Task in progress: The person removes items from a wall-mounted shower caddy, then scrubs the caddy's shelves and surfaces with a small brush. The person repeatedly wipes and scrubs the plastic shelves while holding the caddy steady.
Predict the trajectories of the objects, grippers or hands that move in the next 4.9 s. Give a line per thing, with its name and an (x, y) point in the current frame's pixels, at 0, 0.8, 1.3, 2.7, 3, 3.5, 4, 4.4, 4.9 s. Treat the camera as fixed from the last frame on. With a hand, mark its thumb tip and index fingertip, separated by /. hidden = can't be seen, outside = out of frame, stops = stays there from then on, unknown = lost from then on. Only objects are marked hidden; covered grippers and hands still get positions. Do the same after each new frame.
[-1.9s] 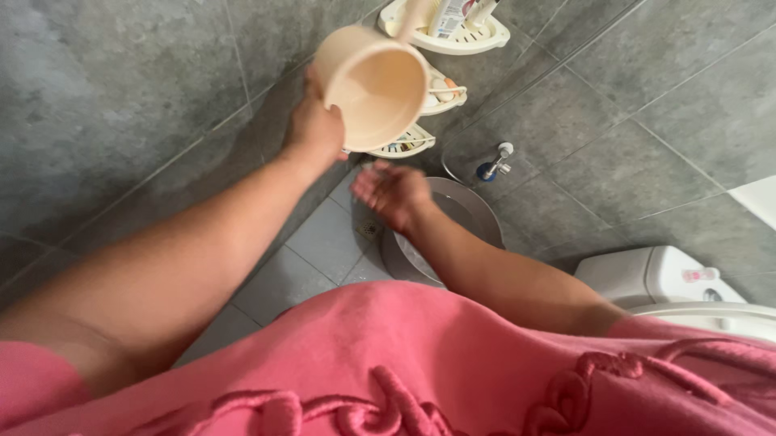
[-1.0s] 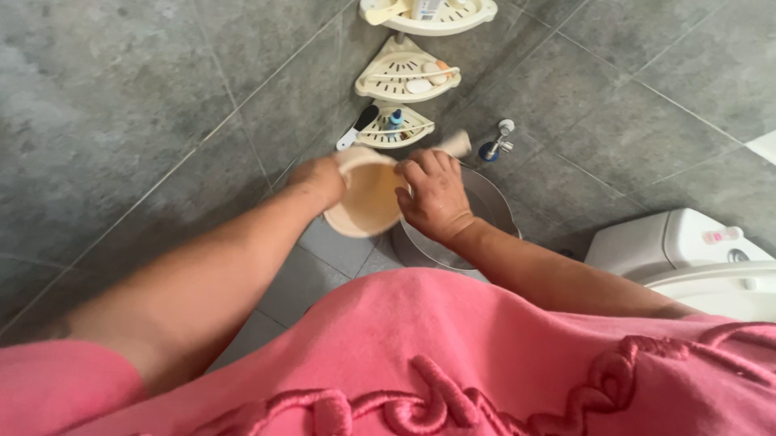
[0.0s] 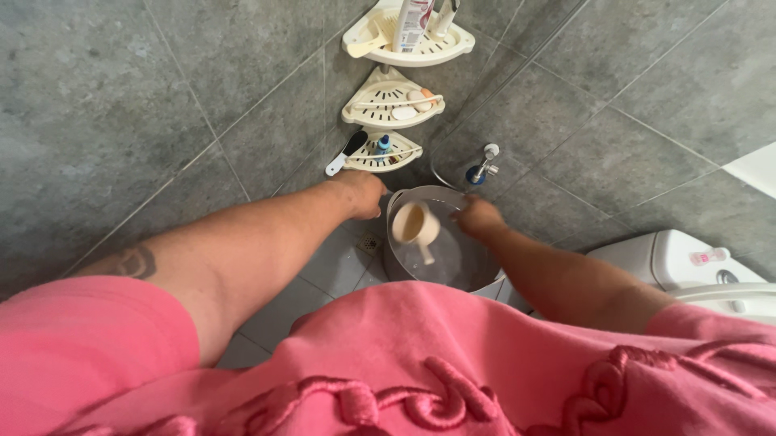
left hand: (375, 215)/(382, 195) (371, 226)/(384, 216) (374, 223)/(380, 219) (364, 251)/(373, 249) (362, 256)/(377, 255) (361, 258)/(381, 258) (359, 254)/(384, 254) (358, 252)/(382, 252) (358, 247)/(383, 250)
right hand: (449, 218)/(463, 198) (388, 230)/(387, 202) (387, 214)/(382, 210) (380, 249)/(380, 244) (384, 257)/(381, 250) (386, 259)/(384, 249) (388, 257)/(387, 246) (387, 254)/(387, 246) (392, 248)/(387, 242)

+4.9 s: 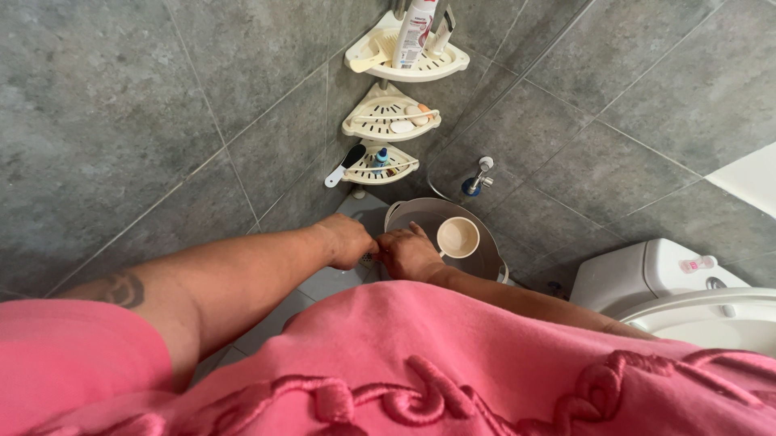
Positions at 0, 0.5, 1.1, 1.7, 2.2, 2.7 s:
left hand: (348, 255)/(374, 257) (355, 252)/(376, 253) (349, 229)/(362, 211) (327, 184)/(322, 185) (360, 120)/(362, 111) (356, 99)/(354, 81)
right hand: (382, 255)/(377, 249) (380, 254)/(379, 244) (377, 242)/(369, 200) (367, 221)/(354, 187) (385, 173)/(373, 138) (405, 140)/(403, 120)

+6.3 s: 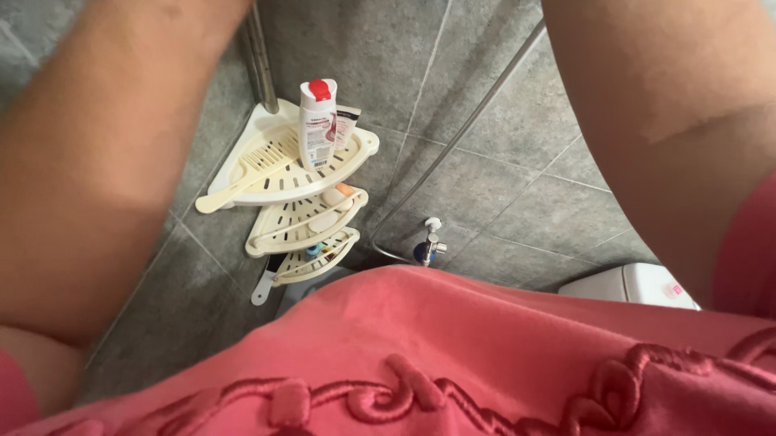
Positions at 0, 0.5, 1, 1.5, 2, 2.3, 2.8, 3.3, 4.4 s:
white shampoo bottle with red cap: (318, 125) (318, 125) (320, 110) (333, 119) (305, 126) stops
cream wide-tooth comb: (252, 172) (252, 172) (252, 172) (252, 172) (252, 172) (252, 172) (257, 148) (247, 281) (258, 161)
white scrubber with red loop: hidden (473, 41) (349, 162) (330, 186) (309, 187) (308, 195) (290, 183) (274, 180) (388, 180)

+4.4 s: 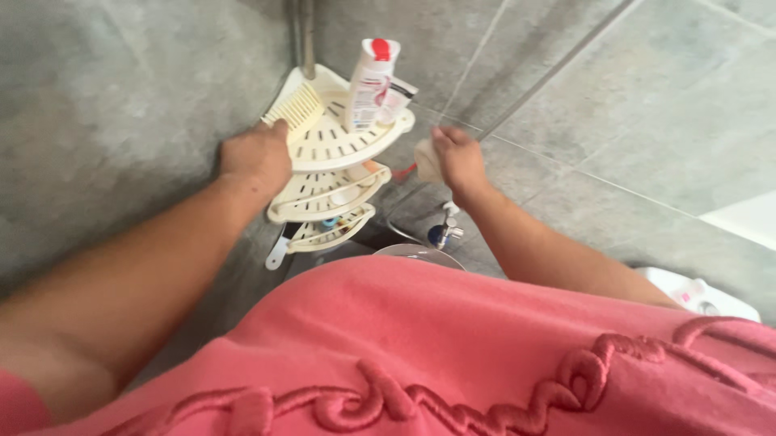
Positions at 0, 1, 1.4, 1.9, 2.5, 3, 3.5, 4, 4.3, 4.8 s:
white shampoo bottle with red cap: (370, 85) (416, 99) (362, 207) (325, 192) (338, 193) (316, 194) hidden hidden hidden hidden
white tube with black stripe: (395, 101) (471, 114) (417, 191) (366, 185) hidden hidden hidden hidden hidden hidden
cream wide-tooth comb: (292, 115) (309, 138) (315, 146) stops
white scrubber with red loop: (428, 160) (474, 150) (422, 217) (376, 203) (377, 208) (420, 137) (370, 151) (383, 138) (391, 126) (364, 111)
left hand: (280, 146)/(280, 133) (393, 112)/(399, 79) (339, 220)/(342, 199) (326, 205)/(315, 185) (331, 174)/(318, 165) (322, 197)/(292, 185) (346, 198)/(356, 170) (341, 175)/(347, 163) stops
right hand: (434, 129)/(432, 129) (487, 123)/(482, 126) (428, 196)/(426, 199) (378, 182)/(377, 186) (374, 192)/(374, 202) (426, 116)/(431, 118) (388, 160)/(369, 152) (377, 151)/(377, 147) (397, 140)/(384, 129) (380, 124)/(362, 111)

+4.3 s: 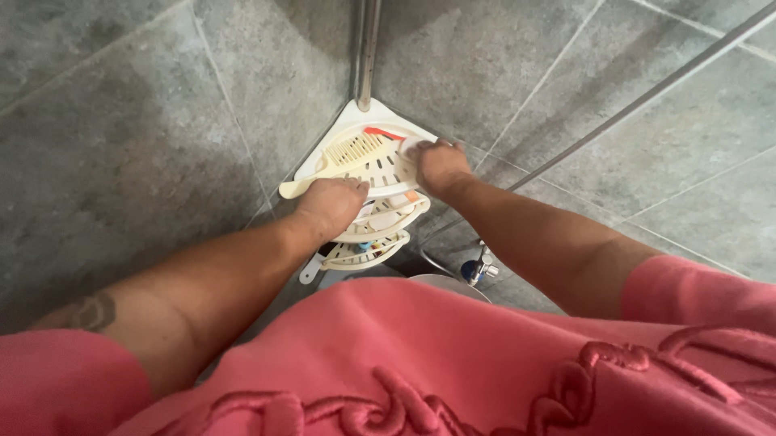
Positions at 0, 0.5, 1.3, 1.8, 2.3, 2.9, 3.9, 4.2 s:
cream wide-tooth comb: (339, 161) (339, 161) (335, 158) (328, 154) (321, 156) (331, 167) stops
white scrubber with red loop: (411, 151) (385, 135) (382, 145) (390, 121) (369, 170) (401, 167) (410, 132) (426, 160)
left hand: (356, 195)/(359, 187) (355, 199)/(362, 188) (311, 182)/(309, 174) (305, 183)/(304, 162) (306, 181)/(305, 161) (359, 192)/(364, 179) (359, 194)/(366, 186) (353, 197)/(361, 194)
right hand: (416, 165)/(404, 153) (400, 149)/(384, 135) (397, 161)/(377, 155) (404, 127)/(396, 112) (384, 177)/(360, 179) (406, 180)/(400, 174) (418, 150)/(415, 144) (429, 185)/(432, 181)

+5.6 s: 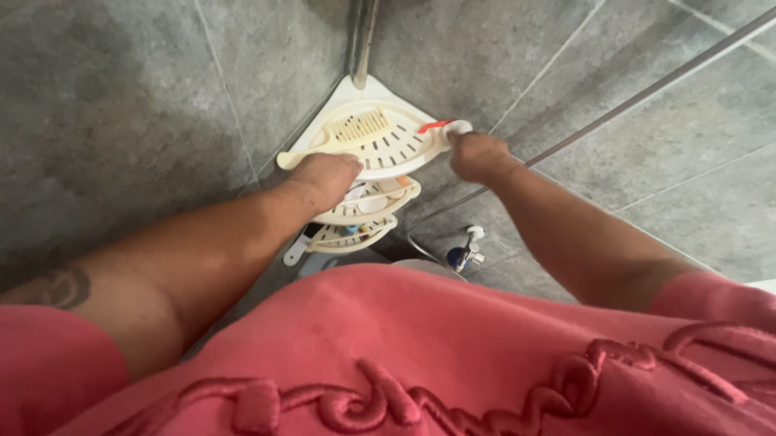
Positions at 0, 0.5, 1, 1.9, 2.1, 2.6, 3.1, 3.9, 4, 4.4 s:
white scrubber with red loop: (455, 132) (388, 76) (356, 91) (407, 115) (315, 134) (334, 105) (390, 74) (376, 157) stops
left hand: (345, 174)/(351, 172) (344, 194)/(363, 169) (334, 193)/(350, 173) (303, 162)/(304, 165) (319, 174)/(320, 172) (310, 189)/(313, 171) (326, 183)/(350, 159) (349, 182)/(357, 178) (346, 178)/(351, 177) (342, 173)/(348, 169)
right hand: (458, 151)/(449, 131) (392, 95)/(378, 80) (365, 104)/(346, 95) (405, 123)/(406, 124) (342, 149)/(316, 137) (360, 127)/(338, 110) (394, 98)/(388, 89) (371, 187)/(365, 173) (382, 183)/(371, 168) (389, 179)/(370, 163)

